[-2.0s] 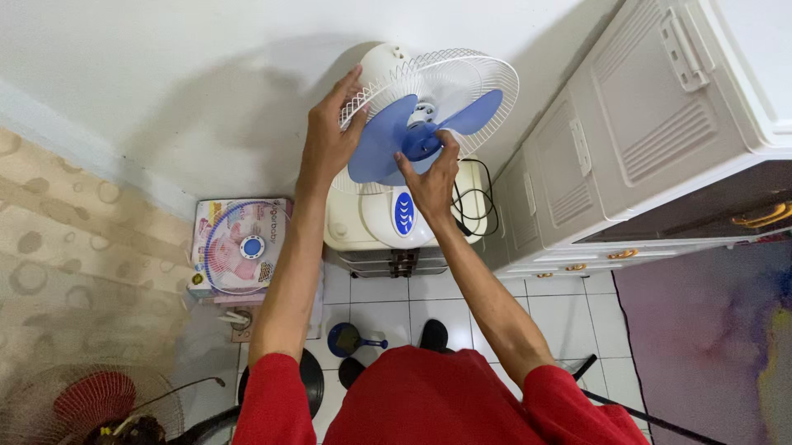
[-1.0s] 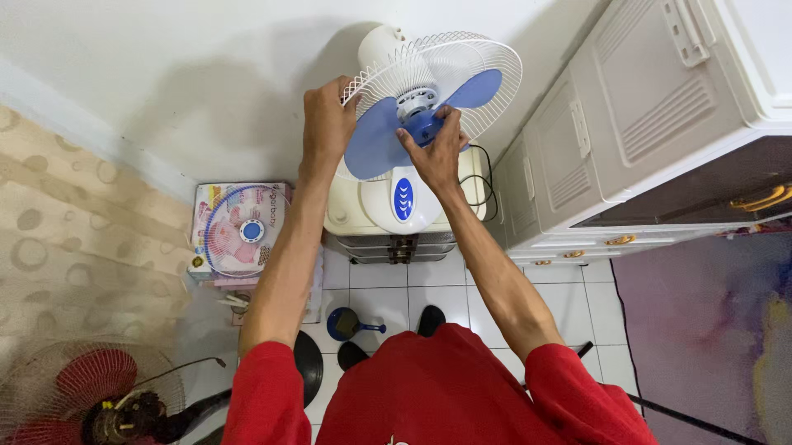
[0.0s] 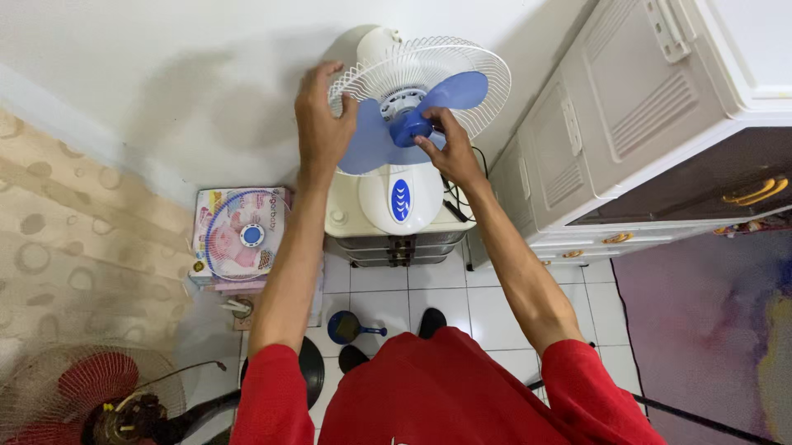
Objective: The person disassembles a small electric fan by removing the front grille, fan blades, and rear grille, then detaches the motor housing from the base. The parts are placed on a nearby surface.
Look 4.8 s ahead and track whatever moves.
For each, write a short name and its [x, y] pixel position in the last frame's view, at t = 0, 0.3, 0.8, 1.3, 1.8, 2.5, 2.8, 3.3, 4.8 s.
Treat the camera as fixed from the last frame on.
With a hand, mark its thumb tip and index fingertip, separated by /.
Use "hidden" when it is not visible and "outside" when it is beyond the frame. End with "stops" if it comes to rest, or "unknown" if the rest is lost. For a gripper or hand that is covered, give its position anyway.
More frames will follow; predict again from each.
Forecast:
blue three-blade fan propeller: [410, 127] [415, 129] [412, 130] [409, 127] [414, 126] [422, 135] [433, 159] [443, 187] [322, 231]
left hand: [345, 92]/[339, 66] [415, 160]/[401, 114] [406, 145]/[398, 115] [368, 116]/[354, 96] [360, 85]/[358, 73] [347, 89]/[353, 77] [349, 88]/[353, 76] [372, 122]/[340, 83] [306, 249]/[309, 247]
right hand: [413, 139]/[424, 115] [410, 143]/[422, 117] [409, 145]/[419, 121] [402, 151]/[429, 114] [386, 138]/[434, 107] [398, 136]/[433, 122] [410, 154]/[443, 142] [426, 187]/[437, 168] [401, 233]/[392, 232]

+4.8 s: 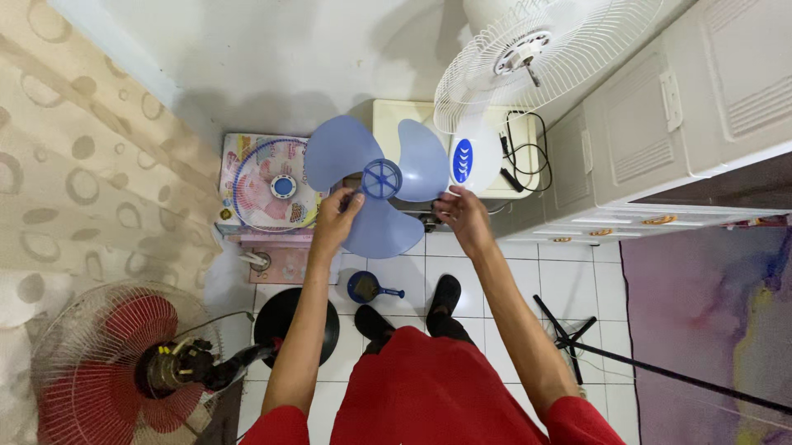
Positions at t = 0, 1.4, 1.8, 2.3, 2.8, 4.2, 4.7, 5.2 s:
blue three-blade fan propeller: [381, 179] [374, 100] [339, 106] [281, 135] [270, 158] [245, 161] stops
left hand: [364, 197]/[363, 196] [365, 152]/[353, 136] [337, 160]/[323, 145] [287, 185]/[270, 170] [275, 198]/[260, 184] [276, 206]/[261, 189] [303, 184]/[291, 153] [411, 84]/[403, 16]
right hand: [464, 190]/[451, 188] [403, 158]/[406, 155] [376, 159]/[379, 156] [320, 170]/[328, 153] [302, 188]/[308, 175] [314, 205]/[318, 186] [352, 188]/[362, 163] [460, 118]/[476, 97]

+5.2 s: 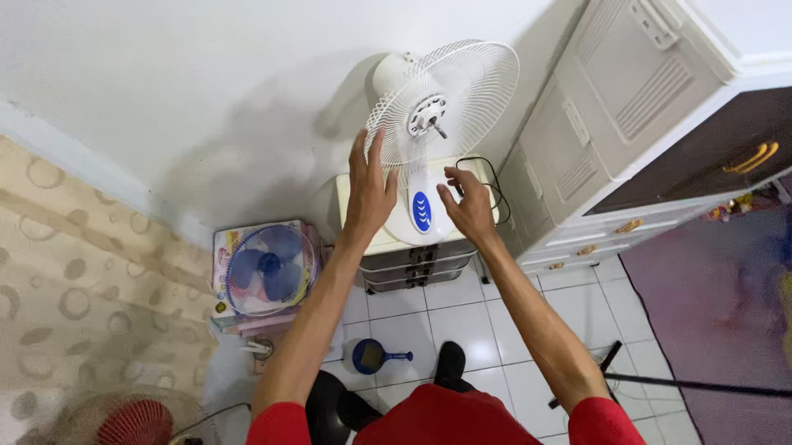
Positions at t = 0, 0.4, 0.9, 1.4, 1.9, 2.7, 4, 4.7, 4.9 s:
left hand: [395, 172]/[379, 130] [391, 103]/[383, 81] [382, 92]/[376, 96] [375, 94]/[365, 99] [381, 95]/[367, 99] [378, 100]/[365, 106] [375, 105]/[362, 112] [371, 111]/[362, 121] [372, 112]/[362, 124]
right hand: [440, 187]/[447, 170] [466, 144]/[469, 131] [433, 115]/[433, 124] [410, 116]/[432, 117] [430, 119]/[432, 131] [413, 124]/[427, 108] [426, 117]/[430, 127] [416, 120]/[432, 126] [409, 127]/[430, 108]

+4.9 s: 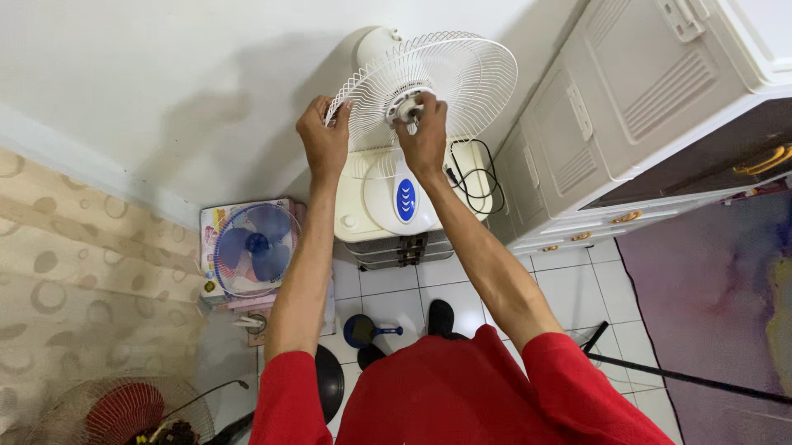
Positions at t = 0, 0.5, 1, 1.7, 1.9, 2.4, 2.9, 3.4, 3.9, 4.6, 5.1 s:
white plastic grille lock nut: [410, 111] [411, 110] [412, 112] [415, 117] [418, 118] [422, 116] [427, 151] [406, 198] [372, 225] [356, 210] [353, 211]
left hand: [351, 102]/[340, 115] [349, 103]/[343, 115] [350, 109]/[343, 117] [349, 110]/[344, 117] [350, 111]/[342, 117] [344, 115]/[334, 108] [372, 162]/[344, 147] [407, 205]/[400, 189] [369, 227]/[365, 220] [353, 216]/[351, 210] [353, 216]/[348, 211]
right hand: [395, 116]/[417, 96] [397, 115]/[422, 97] [402, 115]/[416, 98] [408, 129]/[422, 109] [407, 129]/[425, 106] [408, 126]/[428, 102] [414, 161]/[433, 141] [402, 213]/[409, 185] [379, 238]/[380, 212] [360, 218]/[360, 205] [363, 221]/[364, 207]

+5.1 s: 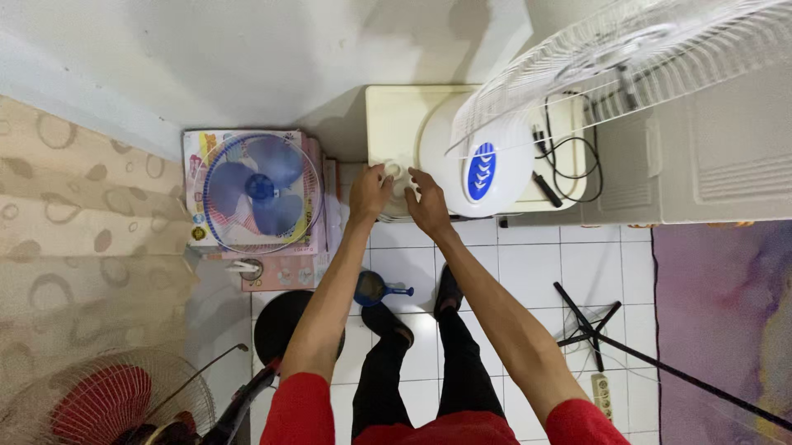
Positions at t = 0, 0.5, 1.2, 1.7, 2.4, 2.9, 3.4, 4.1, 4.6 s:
white wire rear fan grille: [613, 56] [613, 56] [601, 59] [608, 134] [330, 206] [255, 206] [265, 179] [274, 174] [266, 193]
left hand: [391, 177]/[385, 168] [454, 174]/[414, 104] [473, 110]/[474, 87] [446, 172]/[448, 157] [244, 297]/[243, 285] [221, 279]/[215, 269] [246, 243]/[230, 232] [258, 227]/[243, 220] [251, 232]/[226, 226]
right hand: [408, 189]/[411, 170] [545, 176]/[544, 164] [707, 78]/[715, 59] [787, 142]/[764, 130] [474, 252]/[482, 199] [346, 232]/[353, 203] [332, 199]/[332, 183] [327, 190]/[328, 170] [322, 207]/[326, 192]

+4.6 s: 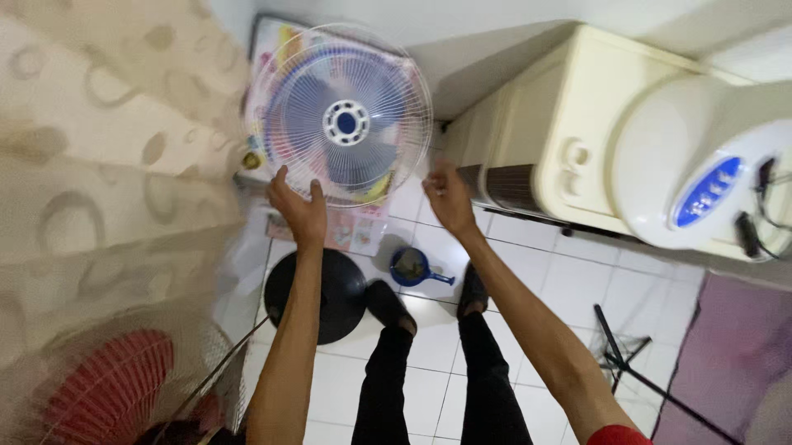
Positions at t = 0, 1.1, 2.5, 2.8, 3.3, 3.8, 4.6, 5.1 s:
white fan body with motor and base: [736, 148] [736, 148] [736, 148] [699, 163] [679, 162] outside outside outside
left hand: [316, 184]/[286, 168] [591, 228]/[593, 208] [638, 233]/[641, 201] [774, 178]/[779, 126] [771, 167]/[763, 129] outside outside outside
right hand: [422, 179]/[433, 160] [624, 267]/[638, 242] [656, 258]/[675, 235] [645, 262]/[664, 243] [652, 264]/[671, 243] outside outside outside

